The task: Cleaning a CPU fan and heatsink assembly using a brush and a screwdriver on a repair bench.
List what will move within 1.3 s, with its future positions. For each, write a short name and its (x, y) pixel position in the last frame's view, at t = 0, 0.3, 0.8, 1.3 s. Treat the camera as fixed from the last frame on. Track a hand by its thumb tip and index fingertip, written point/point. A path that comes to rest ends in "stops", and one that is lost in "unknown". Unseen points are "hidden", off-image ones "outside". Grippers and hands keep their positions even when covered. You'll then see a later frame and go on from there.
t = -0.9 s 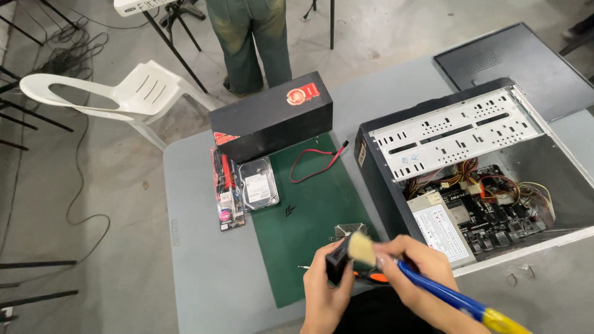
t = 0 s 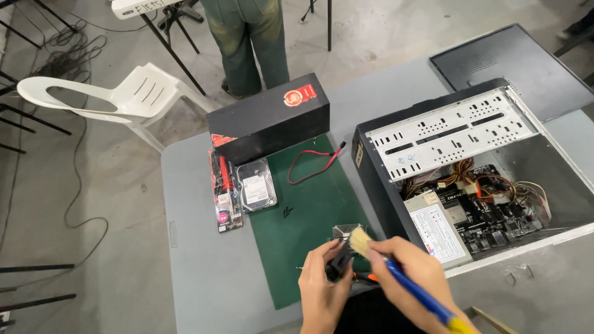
paintbrush with blue and yellow handle: (413, 289) (427, 277) (419, 294) (436, 280)
black CPU fan: (340, 259) (345, 265) (351, 257) (340, 254)
left hand: (350, 267)/(336, 242) (352, 280)/(336, 246) (352, 274)/(340, 246) (346, 259)/(335, 241)
right hand: (372, 260)/(373, 251) (379, 247)/(377, 249) (367, 286)/(367, 288) (382, 262)/(375, 261)

